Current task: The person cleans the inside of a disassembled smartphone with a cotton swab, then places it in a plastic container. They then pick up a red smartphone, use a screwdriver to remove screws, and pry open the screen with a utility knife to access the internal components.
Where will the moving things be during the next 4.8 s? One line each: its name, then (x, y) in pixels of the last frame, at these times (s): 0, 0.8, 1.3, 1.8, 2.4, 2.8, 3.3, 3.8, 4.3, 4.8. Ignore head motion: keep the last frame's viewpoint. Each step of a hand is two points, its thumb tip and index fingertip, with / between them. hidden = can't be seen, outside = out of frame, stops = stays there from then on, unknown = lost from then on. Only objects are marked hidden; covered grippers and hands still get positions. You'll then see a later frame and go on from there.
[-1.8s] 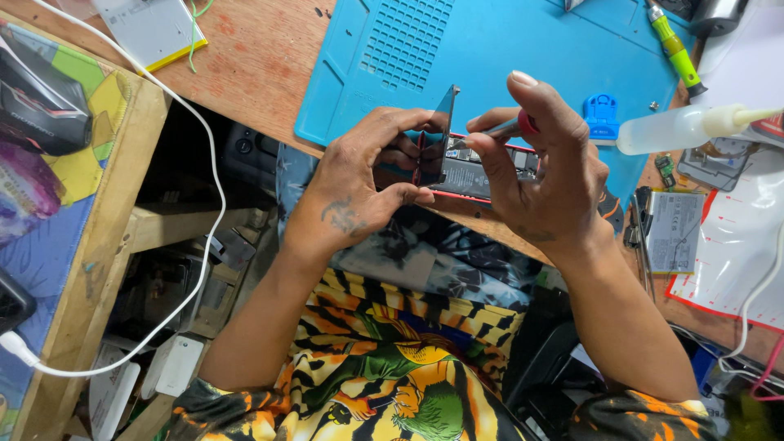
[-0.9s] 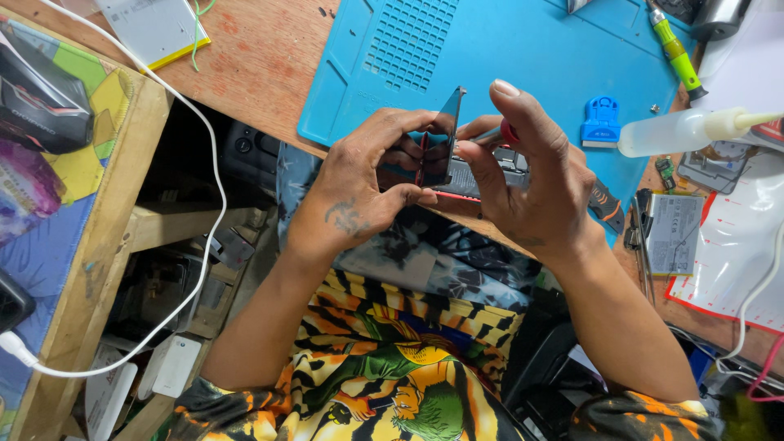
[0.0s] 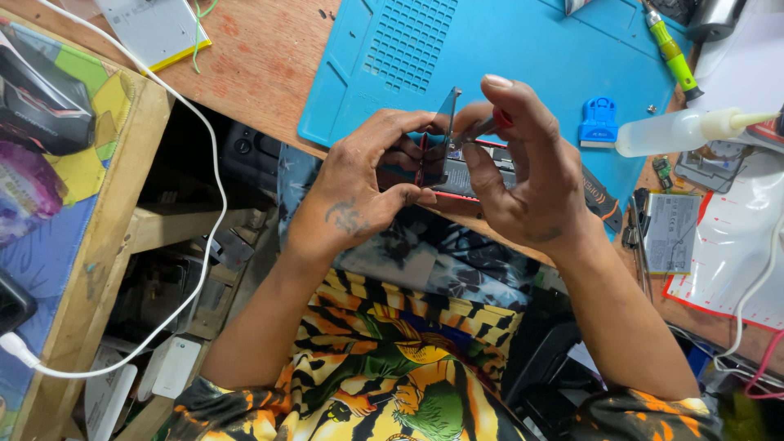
silver precision screwdriver with red cap: (479, 130) (481, 130) (501, 134) (514, 136) (519, 11) outside (428, 32) (419, 23) (435, 29) (427, 26)
left hand: (422, 193)/(439, 116) (428, 194)/(440, 116) (427, 196)/(439, 115) (431, 198)/(438, 114) (429, 198)/(430, 115) (431, 199)/(428, 118) (426, 193)/(429, 114) (429, 192)/(429, 114) (423, 188)/(425, 113) (431, 194)/(422, 109)
right hand: (460, 151)/(490, 93) (454, 156)/(506, 83) (471, 147)/(513, 95) (490, 145)/(543, 91) (498, 22)/outside outside (435, 45)/(409, 17) (438, 42)/outside (445, 48)/outside (442, 43)/outside

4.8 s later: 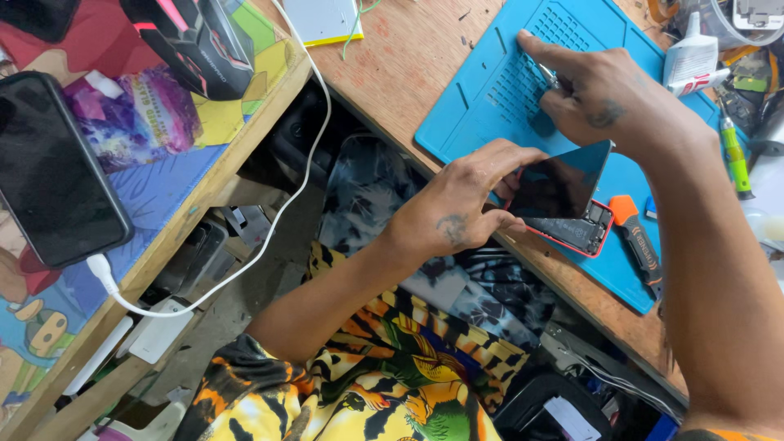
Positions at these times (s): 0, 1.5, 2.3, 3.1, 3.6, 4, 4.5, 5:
silver precision screwdriver with red cap: (549, 77) (661, 168) (620, 169) (599, 173) (613, 174) (613, 182) (611, 179) (643, 181)
right hand: (557, 95)/(526, 37) (644, 172)/(653, 155) (582, 171)/(666, 128) (566, 174)/(635, 140) (572, 182)/(636, 140) (580, 183)/(629, 157) (579, 194)/(631, 154) (613, 182)/(676, 163)

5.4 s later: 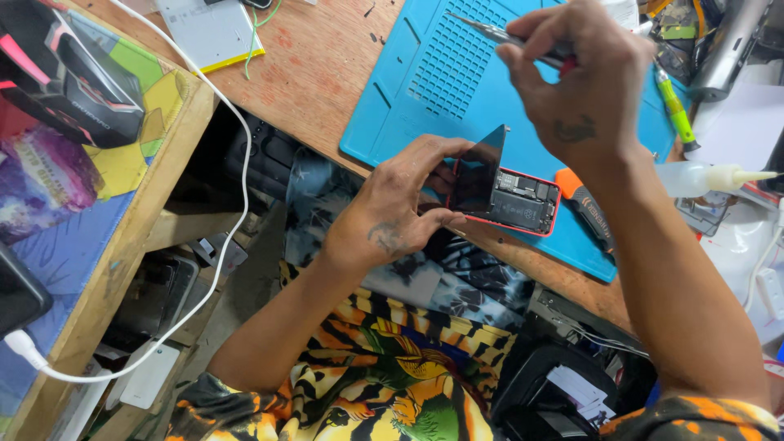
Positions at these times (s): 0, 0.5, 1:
silver precision screwdriver with red cap: (514, 42) (469, 56) (581, 153)
right hand: (514, 54)/(540, 59) (472, 66)/(463, 43) (565, 155)/(572, 146)

